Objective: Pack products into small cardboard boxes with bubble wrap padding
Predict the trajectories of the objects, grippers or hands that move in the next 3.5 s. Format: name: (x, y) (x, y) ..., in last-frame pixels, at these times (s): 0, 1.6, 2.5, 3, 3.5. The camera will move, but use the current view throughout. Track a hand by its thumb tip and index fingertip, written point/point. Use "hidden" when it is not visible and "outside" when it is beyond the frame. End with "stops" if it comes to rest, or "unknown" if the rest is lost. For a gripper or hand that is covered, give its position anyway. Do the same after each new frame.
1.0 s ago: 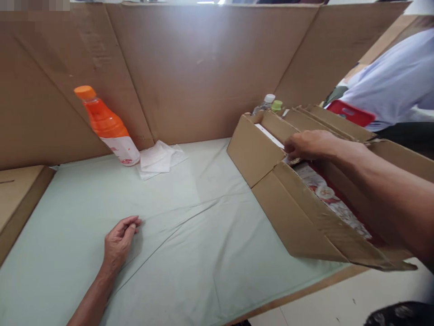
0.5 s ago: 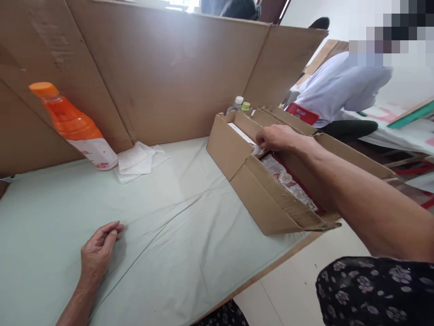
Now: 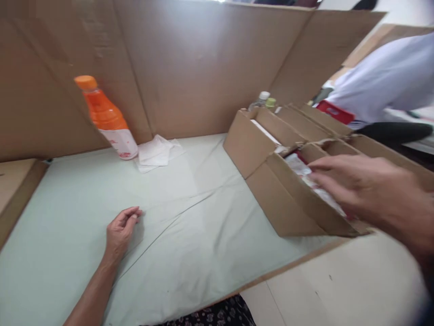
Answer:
folded bubble wrap piece: (332, 203) hidden (302, 197) (224, 206) (218, 204)
left hand: (136, 214)/(137, 209) (205, 247)/(204, 242) (305, 211)/(278, 185) (216, 207)/(209, 201) (211, 207)/(206, 201)
right hand: (308, 181)/(304, 173) (309, 221)/(309, 221) (323, 202)/(299, 180) (267, 143)/(275, 145) (277, 146)/(275, 146)

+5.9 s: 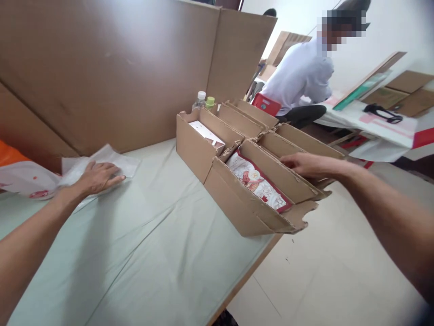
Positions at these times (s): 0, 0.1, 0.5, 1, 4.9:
folded bubble wrap piece: hidden hidden hidden (332, 113) (86, 171)
left hand: (127, 173)/(120, 170) (127, 175)/(119, 173) (146, 164)/(147, 157) (189, 190)/(189, 162) (91, 168)/(83, 158)

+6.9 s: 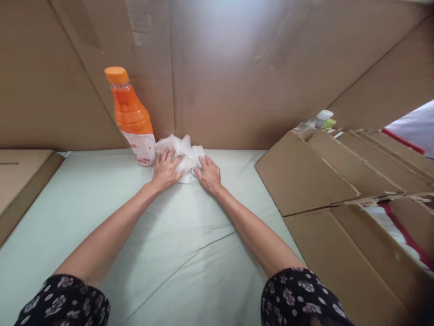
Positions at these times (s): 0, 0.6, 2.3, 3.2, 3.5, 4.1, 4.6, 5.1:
small cardboard box with snack packets: (363, 258) (363, 258) (142, 187) (133, 186) (139, 186) (150, 176) stops
short bubble wrap strip: (197, 158) (204, 159) (204, 159) (239, 189) (209, 241) stops
left hand: (181, 170)/(181, 157) (154, 247)/(156, 225) (120, 229)/(110, 214) (123, 225)/(115, 216) (122, 226)/(115, 217) (130, 209)/(125, 201) (124, 258)/(118, 234) (162, 279)/(165, 255)
right hand: (195, 168)/(199, 156) (215, 197)/(214, 179) (178, 218)/(179, 202) (242, 193)/(238, 196) (236, 218)/(232, 210) (182, 197)/(182, 191) (230, 236)/(224, 224) (239, 287)/(231, 275)

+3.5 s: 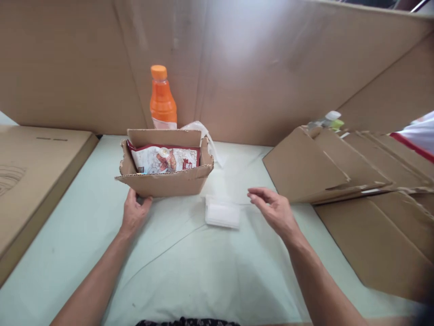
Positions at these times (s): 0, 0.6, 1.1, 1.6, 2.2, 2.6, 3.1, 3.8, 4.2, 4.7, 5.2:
small cardboard box with snack packets: (166, 166) (176, 157) (174, 156) (174, 156) (178, 157) stops
short bubble wrap strip: (223, 213) (223, 213) (223, 213) (223, 213) (223, 213) (223, 213) (206, 245) (200, 241) (200, 229) (197, 235) (195, 245)
left hand: (151, 196)/(144, 190) (157, 184)/(153, 178) (153, 219)/(148, 202) (184, 235)/(186, 221) (154, 185)/(145, 171) (161, 198)/(152, 181) (186, 276)/(197, 280) (182, 302)/(195, 301) (187, 240)/(192, 225) (183, 262)/(190, 254) (184, 269)/(190, 255)
right hand: (246, 195)/(242, 191) (201, 177)/(200, 173) (240, 210)/(235, 202) (246, 243)/(240, 236) (206, 187)/(208, 173) (218, 191)/(218, 181) (212, 198)/(211, 197) (199, 220)/(195, 209) (219, 274)/(213, 262) (207, 264)/(201, 257) (205, 271)/(198, 260)

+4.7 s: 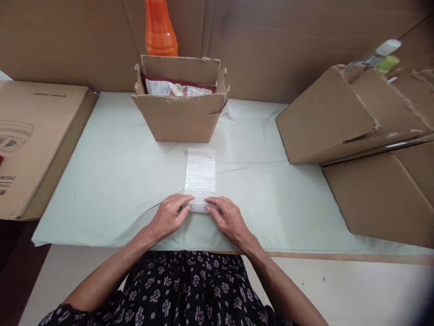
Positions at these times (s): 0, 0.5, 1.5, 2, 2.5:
small cardboard box with snack packets: (181, 101) (181, 101) (181, 101) (181, 101) (180, 114)
short bubble wrap strip: (201, 183) (199, 192) (194, 196) (210, 190) (278, 86)
left hand: (188, 205)/(195, 200) (188, 210)/(194, 200) (182, 203)/(177, 184) (176, 155)/(176, 127) (154, 147)/(163, 145)
right hand: (209, 207)/(204, 202) (207, 213)/(201, 205) (200, 202)/(197, 196) (214, 192)/(210, 191) (264, 105)/(269, 90)

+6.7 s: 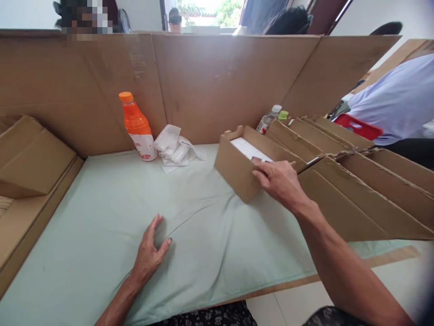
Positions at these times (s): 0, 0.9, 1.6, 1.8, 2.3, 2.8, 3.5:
small cardboard box with white carton: (250, 163) (151, 179) (153, 181) (148, 179) (150, 178) (147, 159) (146, 158)
long bubble wrap strip: (175, 146) (175, 146) (204, 131) (216, 173) (204, 197) stops
left hand: (166, 236)/(158, 215) (142, 201)/(130, 196) (141, 205)/(133, 202) (140, 203)/(132, 201) (136, 206)/(127, 198) (133, 180)/(126, 172) (126, 179)/(110, 168)
right hand: (252, 171)/(251, 174) (189, 179)/(183, 181) (219, 120)/(219, 117) (243, 188)/(243, 188) (197, 200)/(194, 184) (183, 175)/(180, 165) (193, 195)/(192, 180)

